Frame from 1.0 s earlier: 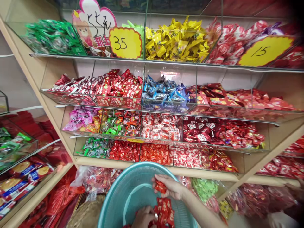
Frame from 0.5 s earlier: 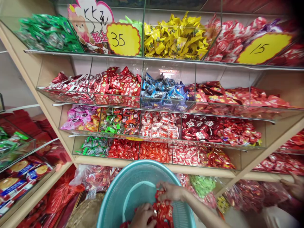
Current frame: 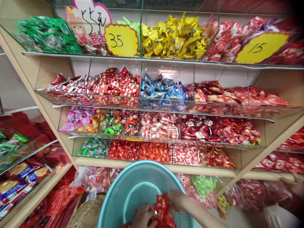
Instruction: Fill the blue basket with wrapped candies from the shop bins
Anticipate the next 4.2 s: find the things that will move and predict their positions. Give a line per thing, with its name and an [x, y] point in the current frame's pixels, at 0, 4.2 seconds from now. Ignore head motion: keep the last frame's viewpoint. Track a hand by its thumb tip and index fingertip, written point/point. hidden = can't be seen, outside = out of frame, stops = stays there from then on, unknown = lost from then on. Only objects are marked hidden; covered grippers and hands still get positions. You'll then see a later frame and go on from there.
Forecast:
right hand: [169, 214]/[170, 210] [150, 153]/[149, 153]

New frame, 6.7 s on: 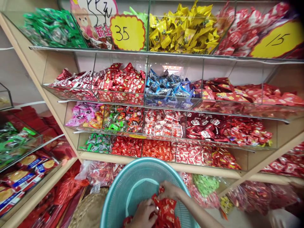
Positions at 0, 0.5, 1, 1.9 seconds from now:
right hand: [160, 200]/[160, 195] [160, 195]/[162, 191] [154, 183]/[159, 186] [155, 180]/[159, 184]

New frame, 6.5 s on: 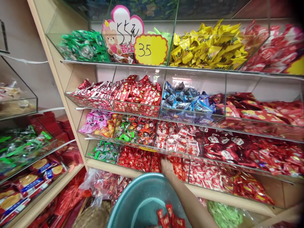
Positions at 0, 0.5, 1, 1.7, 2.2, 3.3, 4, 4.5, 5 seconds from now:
handful of red wrapped candies: hidden [168, 163] [173, 169] [175, 215] [181, 216] [182, 225] [182, 226] [181, 226] outside
right hand: [163, 165]/[161, 161] [165, 159]/[166, 154] [171, 168]/[172, 167] [177, 208]/[173, 205] [182, 209]/[178, 207] [182, 219]/[179, 217] [180, 218]/[178, 218] [178, 218]/[175, 217] [181, 220]/[179, 219]

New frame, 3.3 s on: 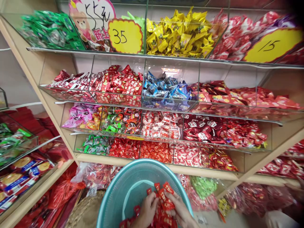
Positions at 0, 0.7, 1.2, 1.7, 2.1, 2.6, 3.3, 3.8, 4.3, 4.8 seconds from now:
handful of red wrapped candies: [166, 197] [166, 198] [165, 198] [167, 199] [166, 202] [164, 198] [163, 193] [163, 192] [162, 192] [163, 190]
right hand: [165, 192]/[164, 191] [164, 192]/[163, 192] [162, 191]/[160, 192] [165, 193]/[163, 193] [165, 193]/[164, 193] [164, 187]/[161, 189] [161, 187]/[162, 185] [163, 187]/[163, 183] [163, 188]/[162, 182] [166, 184]/[165, 178]

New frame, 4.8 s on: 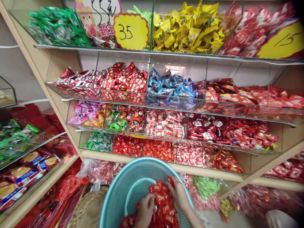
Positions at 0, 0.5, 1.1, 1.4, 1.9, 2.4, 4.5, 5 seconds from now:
left hand: [154, 196]/[158, 200] [154, 196]/[157, 200] [154, 196]/[157, 200] [154, 196]/[157, 200] [148, 184]/[151, 185] [130, 165]/[130, 163] [117, 173]/[118, 168] [118, 173]/[117, 167]
right hand: [168, 183]/[167, 176] [173, 202]/[169, 194] [172, 195]/[167, 190] [172, 191]/[168, 189] [174, 198]/[166, 189] [172, 208]/[164, 197] unknown

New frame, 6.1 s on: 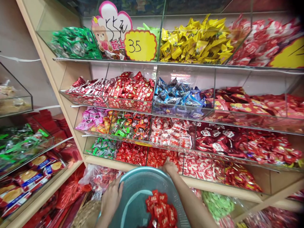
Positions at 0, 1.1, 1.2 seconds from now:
right hand: [160, 169]/[168, 160] [166, 154]/[168, 154] [166, 159]/[167, 158]

